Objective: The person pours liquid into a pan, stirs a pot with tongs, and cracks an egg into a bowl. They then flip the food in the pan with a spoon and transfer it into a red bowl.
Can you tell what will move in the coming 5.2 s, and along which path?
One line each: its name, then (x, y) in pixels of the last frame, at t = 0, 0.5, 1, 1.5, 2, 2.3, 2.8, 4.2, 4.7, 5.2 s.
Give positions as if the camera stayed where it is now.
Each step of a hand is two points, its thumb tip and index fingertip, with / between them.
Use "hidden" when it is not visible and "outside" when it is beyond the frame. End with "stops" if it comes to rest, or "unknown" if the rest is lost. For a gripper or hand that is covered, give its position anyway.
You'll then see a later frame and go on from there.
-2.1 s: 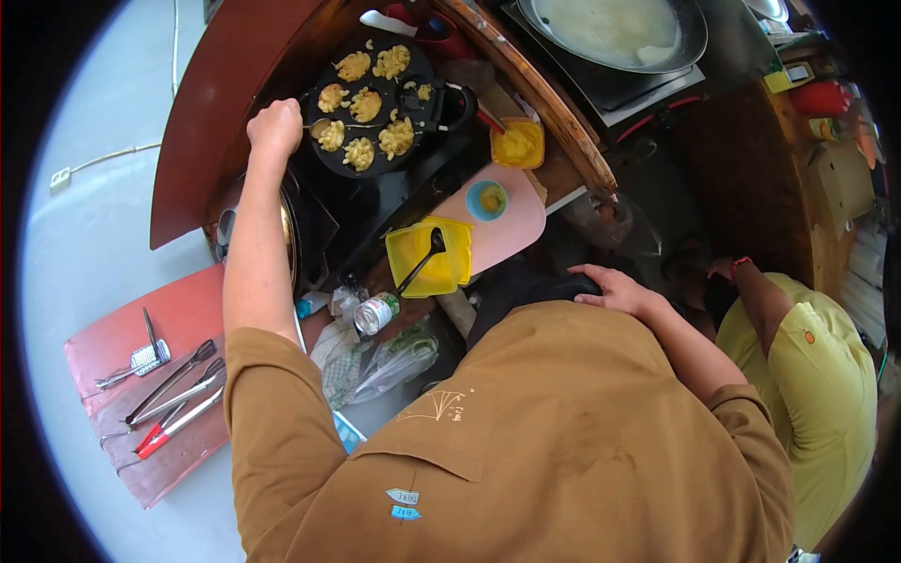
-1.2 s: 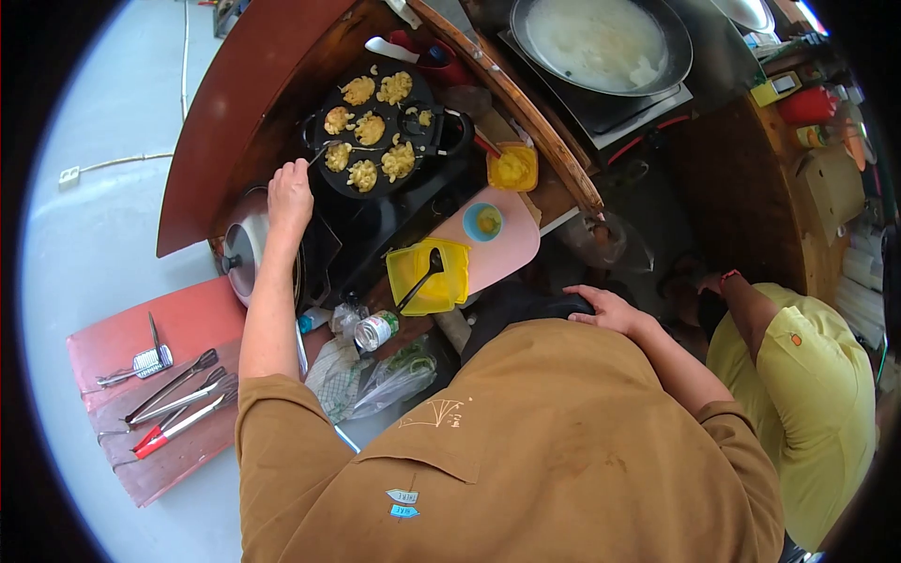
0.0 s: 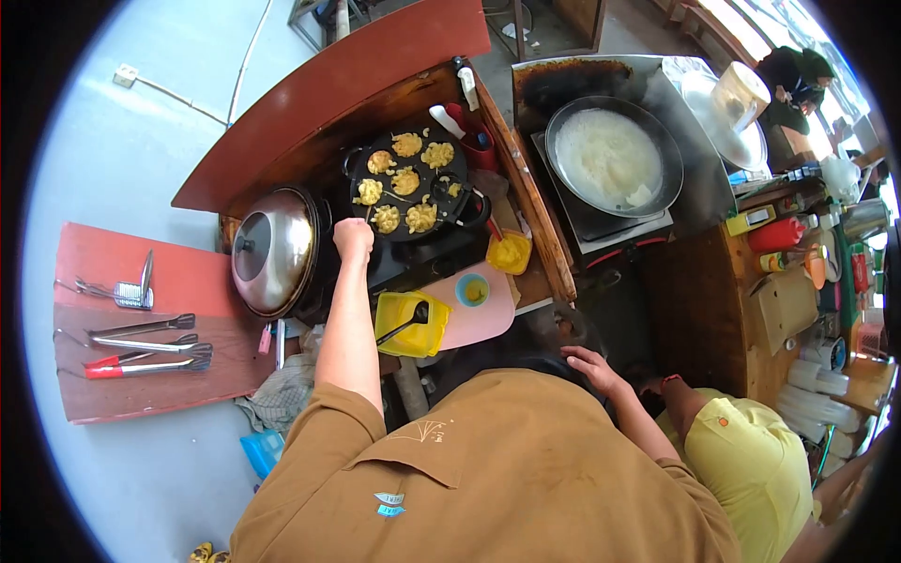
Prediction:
gold metal spoon: (367, 214) (351, 211) (356, 217) (409, 160) (421, 136) (434, 112) (417, 134) (418, 141) (414, 154) (414, 149)
left hand: (364, 224)/(364, 223) (355, 225)/(351, 222) (356, 238)/(354, 227) (393, 183)/(398, 174) (415, 152)/(413, 152) (416, 120)/(415, 120) (399, 126)/(404, 130) (402, 132)/(407, 135) (395, 150)/(401, 148) (403, 147)/(403, 150)
right hand: (568, 360)/(562, 350) (579, 362)/(576, 358) (576, 365)/(576, 362) (579, 376)/(582, 373) (581, 398)/(584, 399) (571, 402)/(573, 404) (564, 409)/(565, 412) (485, 244)/(481, 247) (476, 217)/(472, 225) (476, 219)/(474, 224)

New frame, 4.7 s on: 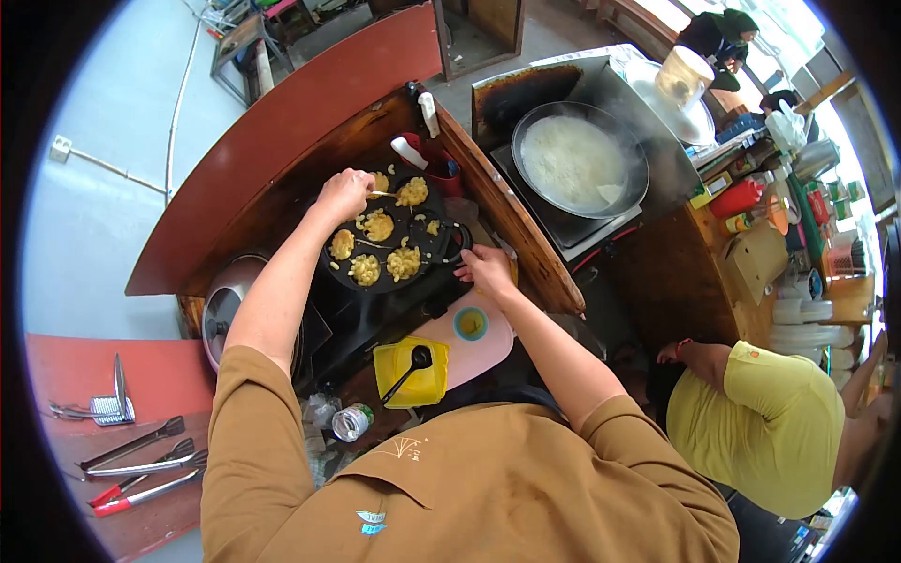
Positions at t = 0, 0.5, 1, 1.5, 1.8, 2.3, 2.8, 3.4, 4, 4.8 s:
gold metal spoon: (383, 194) (385, 189) (386, 179) (402, 216) (402, 209) (400, 172) (401, 191) (403, 213) (389, 213) (390, 210)
left hand: (362, 193)/(367, 190) (374, 189)/(373, 192) (368, 185)/(364, 188) (389, 220)/(386, 220) (387, 211)/(383, 213) (385, 190)/(385, 193) (406, 206)/(404, 215) (398, 226)/(398, 219) (383, 225)/(383, 219) (377, 232)/(380, 223)
right hand: (461, 250)/(458, 258) (463, 251)/(460, 257) (471, 262)/(474, 249) (471, 283)/(473, 263) (480, 316)/(474, 298) (507, 323)/(492, 293) (530, 314)/(521, 297) (534, 397)/(531, 376) stops

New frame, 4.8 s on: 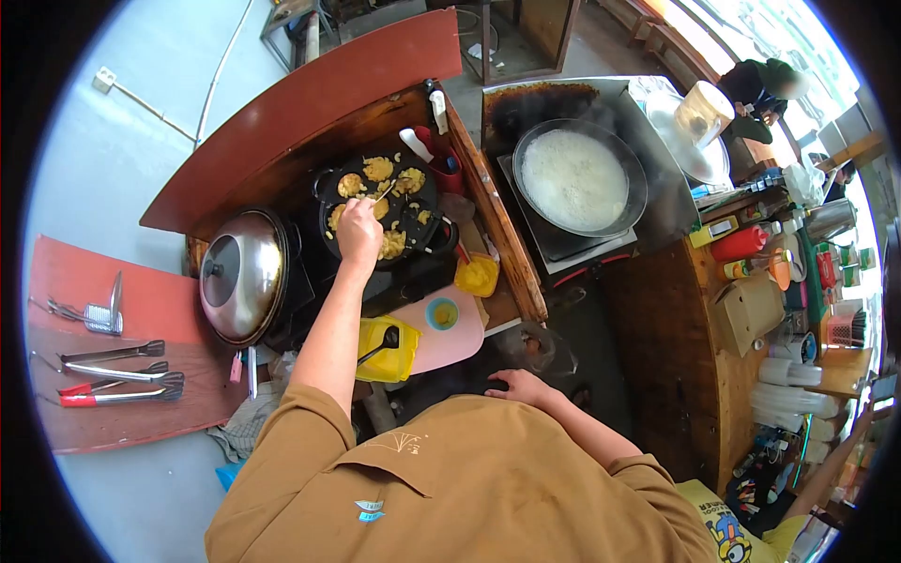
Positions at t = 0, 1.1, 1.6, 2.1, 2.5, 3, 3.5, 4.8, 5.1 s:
gold metal spoon: (384, 193) (345, 208) (346, 211) (353, 211) (370, 221) (353, 204) (331, 243) (336, 244) (336, 258)
left hand: (369, 210)/(374, 203) (339, 220)/(340, 210) (337, 226)/(335, 215) (349, 237)/(347, 224) (355, 235)/(358, 223) (348, 234)/(348, 220) (325, 271)/(324, 262) (320, 242)/(322, 246) (319, 264)/(316, 260)
right hand: (487, 396)/(492, 379) (484, 395)/(488, 380) (495, 392)/(500, 376) (499, 373)/(504, 363) (504, 369)/(511, 361) (515, 368)/(521, 364) (525, 379)/(530, 376) (541, 384)/(545, 382) (543, 381)/(546, 379)

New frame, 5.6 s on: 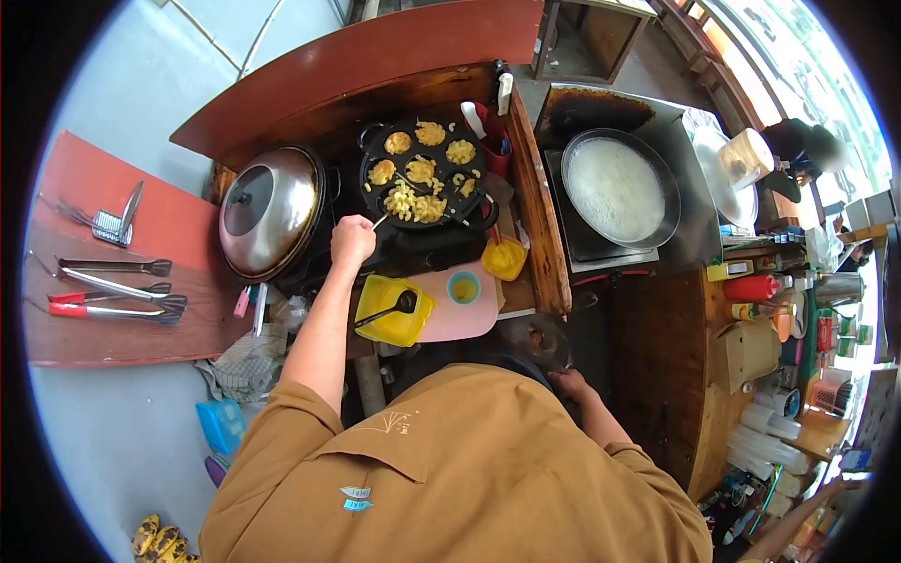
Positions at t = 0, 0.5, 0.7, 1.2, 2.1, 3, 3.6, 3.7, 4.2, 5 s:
gold metal spoon: (381, 220) (381, 221) (376, 220) (374, 215) (370, 217) (390, 209) (377, 207) (381, 199) (381, 201) (362, 198)
right hand: (548, 374)/(550, 374) (550, 380)/(549, 378) (550, 379)/(551, 380) (549, 378)/(551, 380) (547, 380)/(549, 380) (543, 383)/(546, 384) (544, 395)/(543, 387) stops

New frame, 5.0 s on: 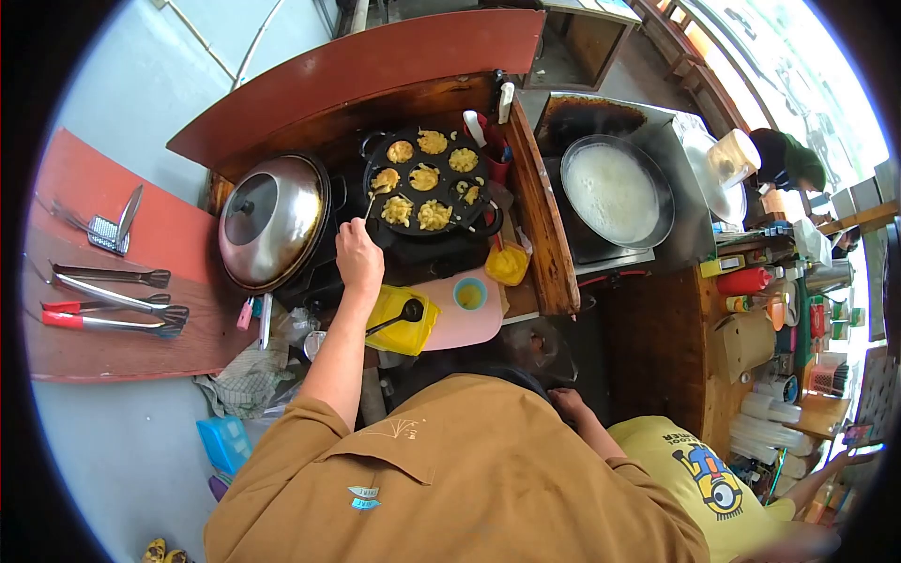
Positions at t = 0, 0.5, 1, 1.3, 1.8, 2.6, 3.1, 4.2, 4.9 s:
gold metal spoon: (370, 205) (392, 236) (384, 214) (411, 179) (450, 169) (427, 156) (437, 156) (447, 194) (447, 197)
left hand: (363, 236)/(365, 227) (377, 260)/(379, 250) (378, 227)/(379, 216) (397, 201)/(398, 188) (436, 180)/(440, 175) (413, 170)/(415, 164) (424, 171)/(425, 166) (422, 212)/(430, 205) (422, 211)/(431, 202)

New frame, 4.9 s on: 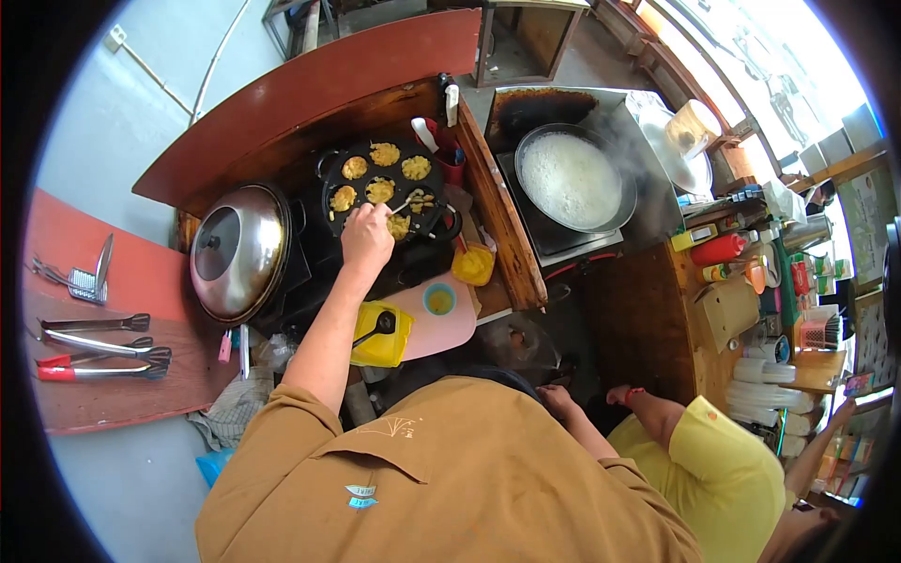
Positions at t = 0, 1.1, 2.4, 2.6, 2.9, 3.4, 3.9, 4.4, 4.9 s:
gold metal spoon: (401, 207) (341, 179) (402, 209) (400, 206) (398, 271) (405, 302) (470, 272) (477, 309) (472, 305)
left hand: (379, 225)/(387, 214) (333, 196)/(332, 187) (380, 224)/(388, 214) (378, 227)/(382, 216) (376, 293)/(381, 287) (381, 322)/(383, 317) (455, 304)/(453, 296) (457, 329)/(454, 320) (453, 330)/(452, 322)
right hand: (537, 392)/(535, 390) (537, 391)/(540, 392) (538, 391)/(538, 393) (537, 389)/(538, 390) (539, 377)/(541, 378) (499, 368)/(511, 382) (516, 358)/(528, 368) (528, 373)/(535, 374) (556, 373)/(561, 376)

